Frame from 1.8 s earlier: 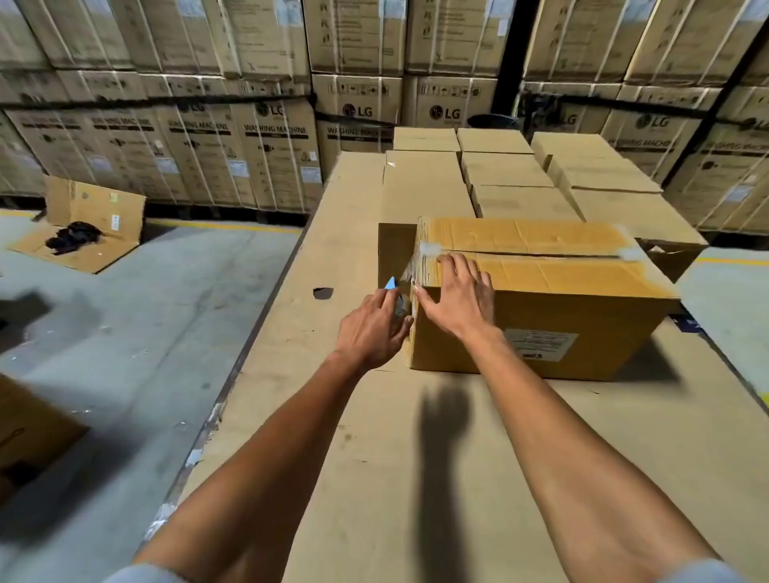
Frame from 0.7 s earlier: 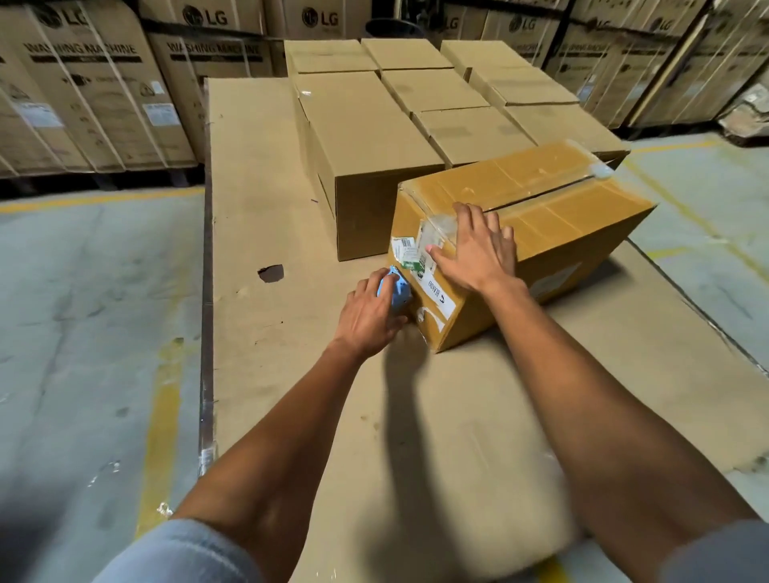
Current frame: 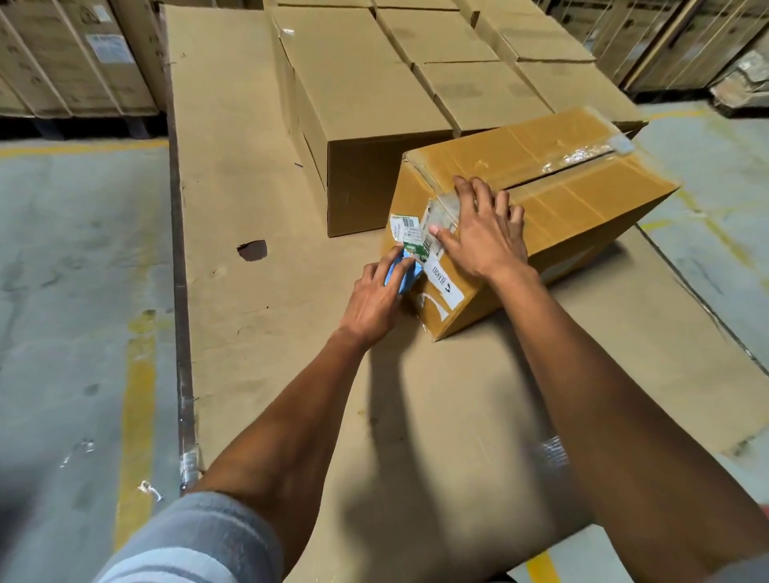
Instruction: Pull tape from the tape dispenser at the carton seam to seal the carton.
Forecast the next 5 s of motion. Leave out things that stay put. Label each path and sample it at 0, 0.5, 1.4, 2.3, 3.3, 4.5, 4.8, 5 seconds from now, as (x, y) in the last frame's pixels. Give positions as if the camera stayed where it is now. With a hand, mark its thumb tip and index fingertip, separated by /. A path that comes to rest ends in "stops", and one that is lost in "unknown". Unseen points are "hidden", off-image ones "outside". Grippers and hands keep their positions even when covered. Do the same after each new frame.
blue tape dispenser with clear tape roll: (406, 273) (400, 284) (395, 276) (391, 270) (404, 266) (383, 260) (392, 252) (403, 251)
left hand: (396, 306)/(407, 260) (403, 305)/(405, 262) (392, 299)/(400, 264) (390, 295)/(399, 261) (396, 287)/(402, 257) (373, 290)/(381, 256) (376, 294)/(386, 249) (392, 299)/(397, 248)
right hand: (432, 225)/(461, 176) (434, 227)/(462, 181) (422, 244)/(463, 179) (409, 270)/(437, 169) (413, 264)/(438, 171) (395, 293)/(384, 208) (394, 289)/(386, 219) (402, 284)/(387, 239)

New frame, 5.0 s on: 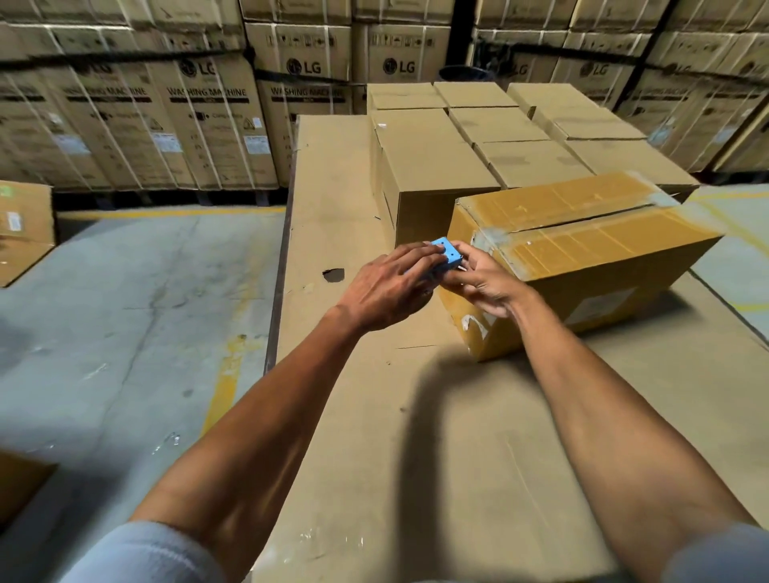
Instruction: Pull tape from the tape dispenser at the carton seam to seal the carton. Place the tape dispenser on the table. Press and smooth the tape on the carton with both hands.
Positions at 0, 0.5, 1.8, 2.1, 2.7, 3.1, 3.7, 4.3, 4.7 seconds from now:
blue tape dispenser with clear tape roll: (442, 256) (440, 246) (412, 281) (422, 283) (399, 305) (385, 319) (385, 330) (374, 328) (374, 328)
left hand: (431, 289)/(437, 253) (443, 301)/(445, 250) (418, 294)/(413, 258) (428, 294)/(418, 244) (380, 327)/(397, 282) (365, 332)/(381, 299) (368, 338)/(384, 302) (472, 278)/(460, 248) (505, 254)/(482, 240)
right hand: (440, 281)/(432, 250) (444, 257)/(442, 243) (419, 276)/(424, 265) (427, 278)/(434, 269) (409, 295)/(412, 289) (399, 336)/(397, 307) (395, 342)/(400, 310) (474, 241)/(467, 219) (501, 242)/(494, 222)

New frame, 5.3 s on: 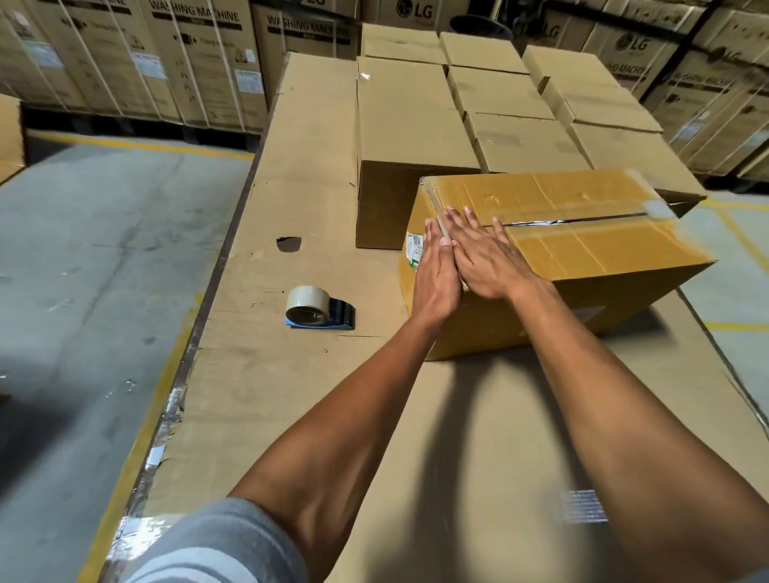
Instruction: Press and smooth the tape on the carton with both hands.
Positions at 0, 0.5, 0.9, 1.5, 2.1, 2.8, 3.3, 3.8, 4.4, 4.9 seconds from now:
left hand: (445, 238)/(432, 222) (436, 252)/(423, 239) (433, 264)/(423, 251) (433, 251)/(427, 226) (437, 234)/(432, 217) (438, 243)/(430, 222) (441, 243)/(432, 224) (434, 249)/(432, 247) (440, 255)/(428, 239) (445, 267)/(434, 244)
right hand: (453, 240)/(449, 206) (455, 239)/(458, 201) (454, 242)/(461, 210) (455, 241)/(462, 210) (452, 241)/(446, 211) (454, 240)/(457, 211) (457, 240)/(453, 212) (464, 238)/(484, 216) (463, 241)/(468, 217) (466, 256)/(456, 230)

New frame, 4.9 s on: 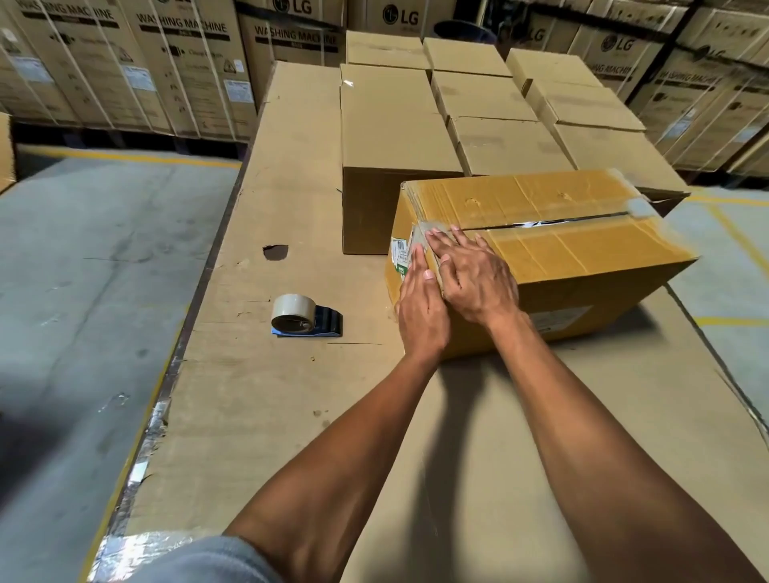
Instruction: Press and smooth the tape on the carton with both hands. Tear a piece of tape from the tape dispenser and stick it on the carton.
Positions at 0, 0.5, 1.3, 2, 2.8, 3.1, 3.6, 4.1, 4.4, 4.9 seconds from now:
orange-brown carton with white labels: (536, 260) (537, 260) (536, 260) (537, 260) (540, 256) (518, 262) stops
left hand: (425, 271)/(415, 249) (414, 264)/(405, 253) (418, 252)/(398, 225) (416, 258)/(408, 252) (400, 290)/(386, 282) (330, 318)/(319, 296) (300, 340)/(291, 291) (302, 342)/(293, 288) (314, 322)/(300, 286) (302, 309)/(300, 292)
right hand: (445, 260)/(436, 234) (441, 260)/(439, 211) (431, 254)/(426, 213) (437, 253)/(454, 219) (436, 265)/(442, 236) (367, 307)/(358, 291) (329, 341)/(340, 320) (335, 320)/(336, 323) (339, 320)/(337, 322) (350, 321)/(342, 322)

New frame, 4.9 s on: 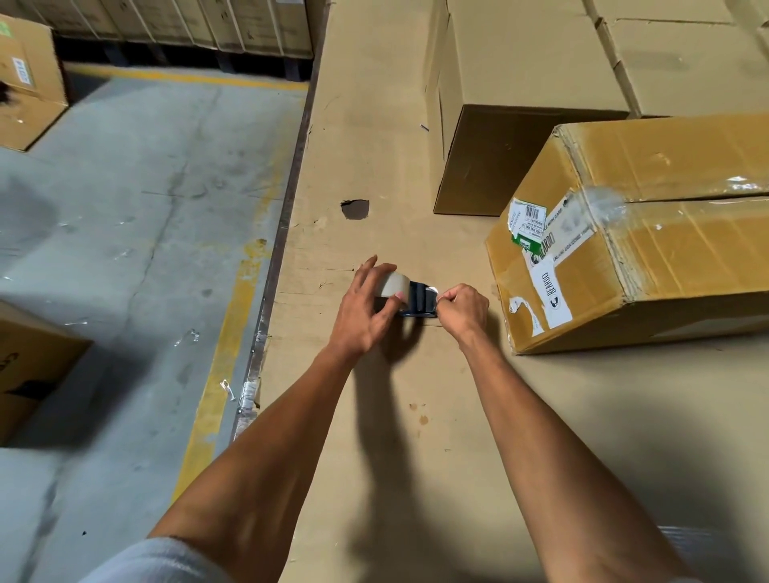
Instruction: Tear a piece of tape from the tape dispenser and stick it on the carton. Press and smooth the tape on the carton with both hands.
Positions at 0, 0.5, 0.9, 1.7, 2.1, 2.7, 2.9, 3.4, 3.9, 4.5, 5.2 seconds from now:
blue tape dispenser with clear tape roll: (405, 297) (405, 296) (400, 295) (413, 298) (410, 297) (410, 300) (408, 300) (415, 311) stops
orange-brown carton with white labels: (642, 233) (642, 233) (642, 233) (642, 233) (642, 233) (642, 233) (642, 233) (642, 233) (672, 233) (627, 217) (589, 201)
left hand: (402, 292)/(397, 270) (410, 284)/(386, 275) (395, 283)/(378, 276) (413, 294)/(406, 278) (400, 288)/(402, 271) (405, 294)/(405, 275) (402, 292)/(400, 272) (436, 290)/(431, 268) (622, 305)/(618, 257) (693, 327)/outside (629, 276)/(705, 211)
right hand: (449, 304)/(439, 302) (446, 307)/(436, 308) (447, 308)/(440, 310) (441, 312)/(438, 314) (444, 307)/(441, 304) (454, 315)/(446, 309) (470, 316)/(458, 310) (483, 276)/(470, 267) (686, 277)/(676, 224) outside (737, 277)/outside

